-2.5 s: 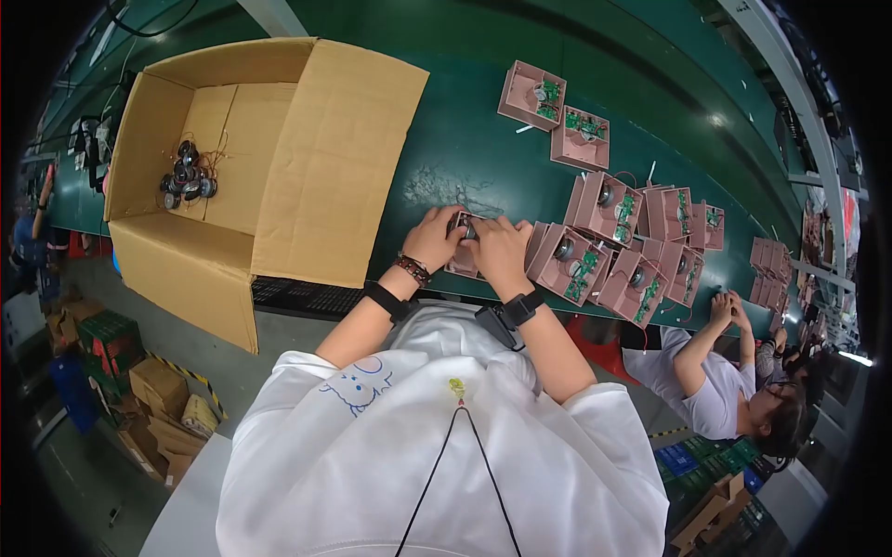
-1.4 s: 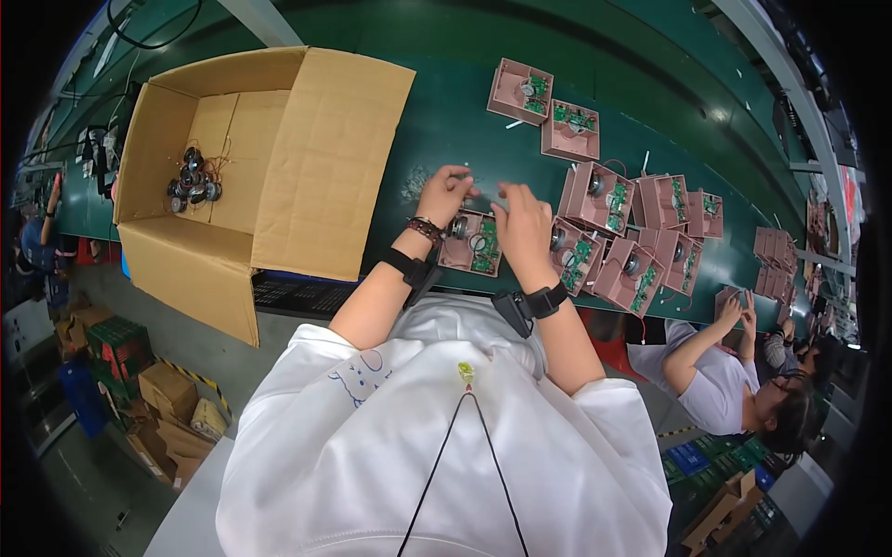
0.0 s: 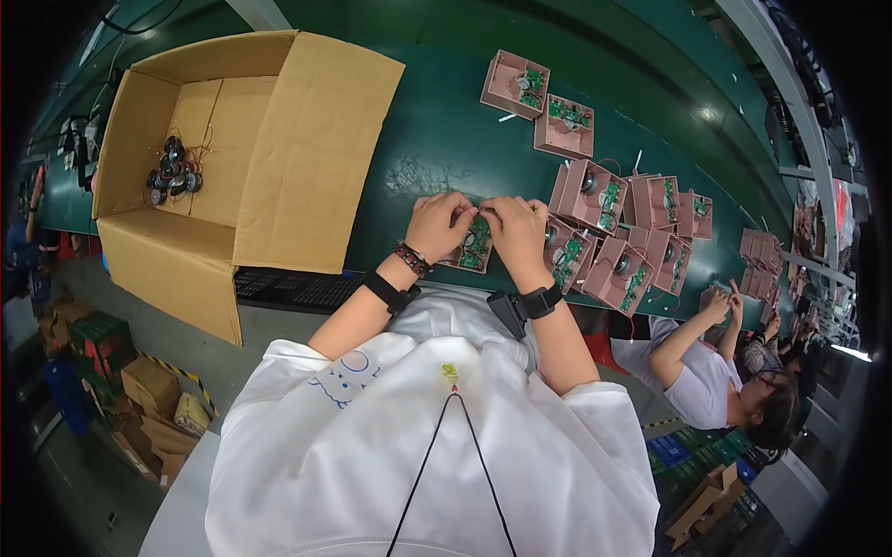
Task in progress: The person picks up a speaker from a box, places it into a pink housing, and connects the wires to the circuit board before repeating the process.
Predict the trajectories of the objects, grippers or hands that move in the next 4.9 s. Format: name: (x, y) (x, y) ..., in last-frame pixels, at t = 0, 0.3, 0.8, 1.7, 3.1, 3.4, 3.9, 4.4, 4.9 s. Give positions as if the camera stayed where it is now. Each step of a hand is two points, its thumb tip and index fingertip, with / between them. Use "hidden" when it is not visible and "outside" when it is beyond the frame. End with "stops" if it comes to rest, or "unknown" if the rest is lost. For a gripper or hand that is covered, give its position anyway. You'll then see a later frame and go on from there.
pink housing with circuit board: (466, 244) (464, 242) (459, 237) (445, 233) (445, 234) (441, 232) (439, 216) (519, 178) (527, 178)
round black wired speaker: (436, 220) (436, 220) (436, 220) (436, 220) (436, 220) (436, 220) (427, 208) (508, 162) (516, 168)
left hand: (473, 211)/(466, 214) (461, 213)/(454, 203) (436, 234)/(430, 207) (443, 254)/(452, 238) (424, 248)/(423, 229) (417, 232)/(408, 215) (413, 219)/(404, 212) (485, 164)/(468, 160) (495, 96)/(489, 86)
right hand: (487, 212)/(490, 206) (482, 218)/(485, 215) (481, 216)/(484, 212) (469, 219)/(472, 215) (466, 219)/(465, 210) (462, 225)/(463, 215) (454, 247)/(453, 231) (499, 298)/(501, 274) (515, 305)/(520, 281)

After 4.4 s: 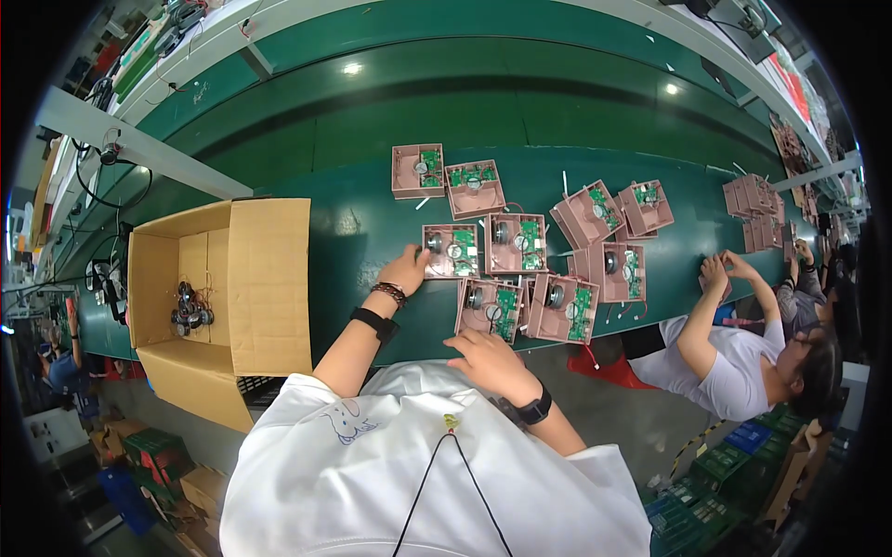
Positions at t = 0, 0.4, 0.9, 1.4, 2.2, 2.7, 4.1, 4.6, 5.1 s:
pink housing with circuit board: (418, 170) (424, 172) (374, 258) stops
bunch of black wired speakers: hidden hidden hidden hidden (208, 303) (196, 275) hidden hidden hidden
bunch of black wired speakers: hidden hidden hidden hidden hidden hidden (152, 341) (176, 309) (193, 289)
left hand: (422, 250)/(411, 250) (414, 186)/(406, 178) (389, 301)/(377, 291) (213, 316)/(204, 301) (222, 304)/(216, 302) (212, 282)/(199, 266) (208, 313)/(209, 299) (212, 289)/(189, 284) (212, 284)/(199, 281)
right hand: (451, 365)/(449, 343) (470, 367)/(469, 344) (420, 336)/(412, 316) (378, 334)/(374, 313) (406, 317)/(411, 302) (386, 325)/(383, 308) (377, 336)/(365, 319) (450, 353)/(451, 331) (421, 349)/(420, 330)

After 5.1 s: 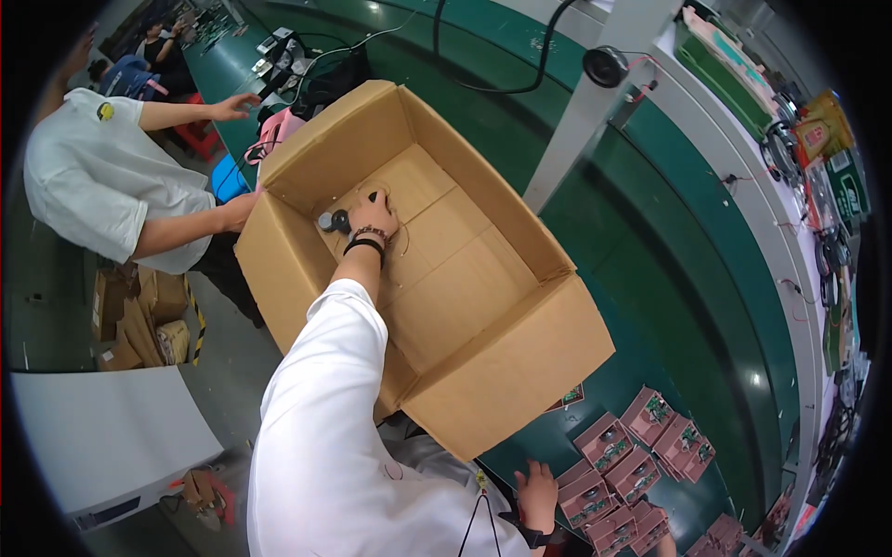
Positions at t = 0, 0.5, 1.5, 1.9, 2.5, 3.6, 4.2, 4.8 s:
pink housing stack with circuit boards: (584, 494) (584, 494) (584, 494) (584, 494) (561, 483) (590, 515) (631, 519) (648, 525)
pink housing stack with circuit boards: (612, 531) (612, 531) (612, 531) (612, 531) (580, 510) (614, 532) (644, 529) (673, 543)
bunch of black wired speakers: (374, 199) (408, 262) (494, 412) (503, 413) stops
left hand: (392, 214)/(381, 193) (406, 227)/(411, 204) (499, 419)/(501, 393) (503, 411)/(506, 385) (555, 435)/(548, 436) (586, 483)/(571, 472) (635, 495)/(617, 484) (608, 500)/(614, 489)
right hand: (517, 476)/(529, 462) (512, 478)/(523, 464) (544, 446)/(553, 437) (636, 553)/(648, 547) (606, 513)/(595, 503) (620, 530)/(618, 525) (643, 530)/(641, 519) (592, 521)/(594, 513)

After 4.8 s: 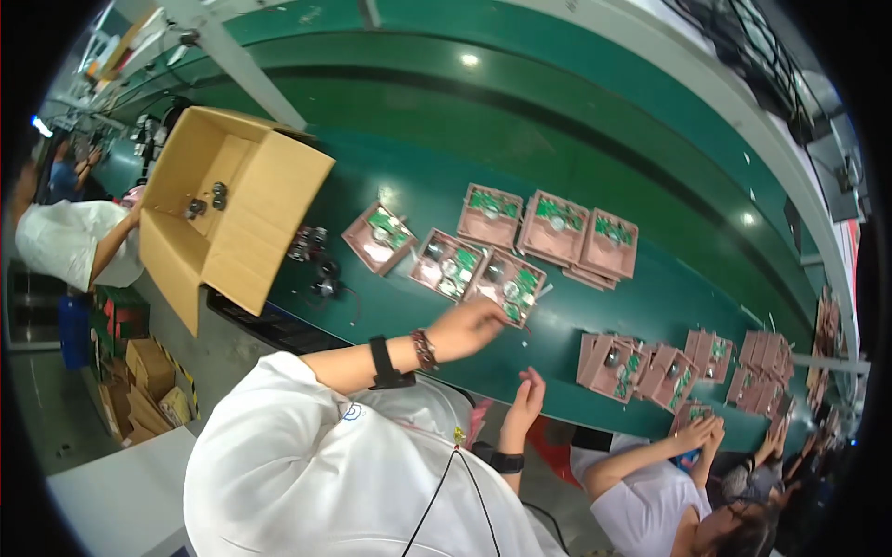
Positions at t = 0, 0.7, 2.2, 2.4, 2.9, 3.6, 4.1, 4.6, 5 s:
pink housing with circuit board: (447, 265) (471, 294) (488, 313) stops
pink housing with circuit board: (379, 237) (379, 237) (379, 237) (379, 238) (425, 279) (431, 284) (408, 286) stops
pink housing stack with circuit boards: (507, 287) (523, 310) hidden hidden (552, 321) stops
round black wired speaker: (435, 251) (461, 281) hidden hidden hidden hidden (489, 302) stops
bunch of black wired speakers: (326, 277) (326, 277) (326, 277) (326, 277) (326, 277) (323, 272) (329, 278) (339, 263) (363, 240)
left hand: (499, 333)/(503, 317) (468, 302)/(454, 279) (404, 181)/(386, 166) (397, 224)/(385, 205) (430, 280)/(430, 261) (352, 292)/(335, 260) (343, 292)/(340, 269) (345, 264)/(345, 250) (365, 230)/(364, 222)
right hand: (526, 381)/(529, 371) (540, 298)/(557, 291) (541, 212)/(534, 225) (546, 212)/(553, 208) (437, 318)/(442, 278) (434, 326)/(438, 302) (410, 327)/(410, 308) (417, 326)/(414, 304) (413, 320)/(414, 300)

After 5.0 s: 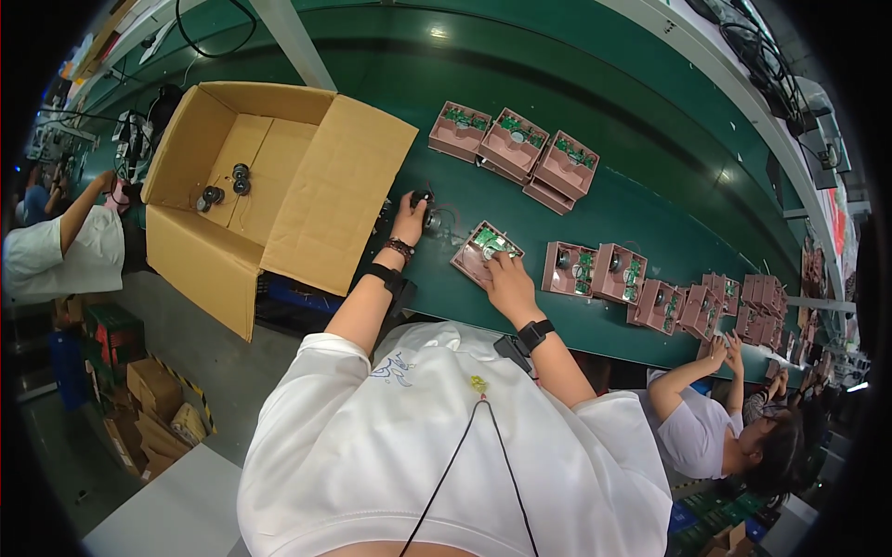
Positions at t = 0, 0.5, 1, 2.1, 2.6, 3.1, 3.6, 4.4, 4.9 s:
pink housing with circuit board: (486, 255) (474, 255) (471, 254) (485, 280) stops
round black wired speaker: hidden (463, 224) (489, 258) (487, 270) (482, 269) stops
left hand: (422, 199)/(415, 193) (447, 212)/(457, 210) (465, 260)/(472, 264) (467, 293)/(455, 264) (469, 295)/(458, 267) (472, 270)/(466, 248) (483, 236)/(484, 236) (470, 272)/(458, 246) (470, 271)/(467, 255)
right hand: (488, 283)/(487, 264) (479, 270)/(486, 240) (478, 269)/(496, 242) (478, 280)/(491, 261) (479, 281)/(489, 262) stops

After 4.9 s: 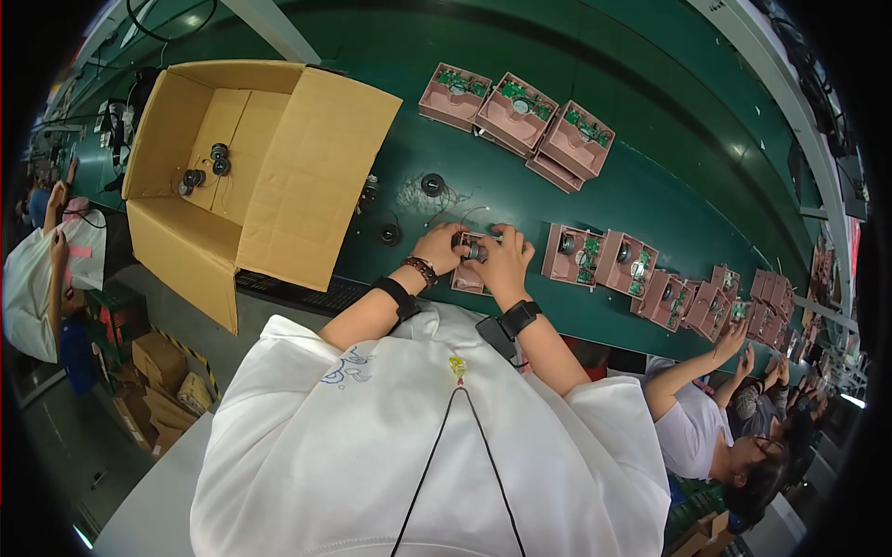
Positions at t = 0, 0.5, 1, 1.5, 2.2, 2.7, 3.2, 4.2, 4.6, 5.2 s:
left hand: (465, 250)/(463, 232) (485, 216)/(486, 210) (490, 240)/(492, 236) (495, 251)/(489, 250) (460, 254)/(449, 237) (465, 263)/(457, 241) (482, 252)/(482, 238) (463, 259)/(455, 241) (461, 268)/(453, 247) (461, 272)/(452, 250)
right hand: (471, 268)/(481, 246) (496, 238)/(504, 225) (504, 247)/(508, 243) (505, 251)/(506, 246) (497, 250)/(501, 246) (500, 250)/(504, 246) (502, 251)/(501, 246) (500, 248)/(504, 244) (499, 251)/(504, 246) (499, 252)/(500, 251)

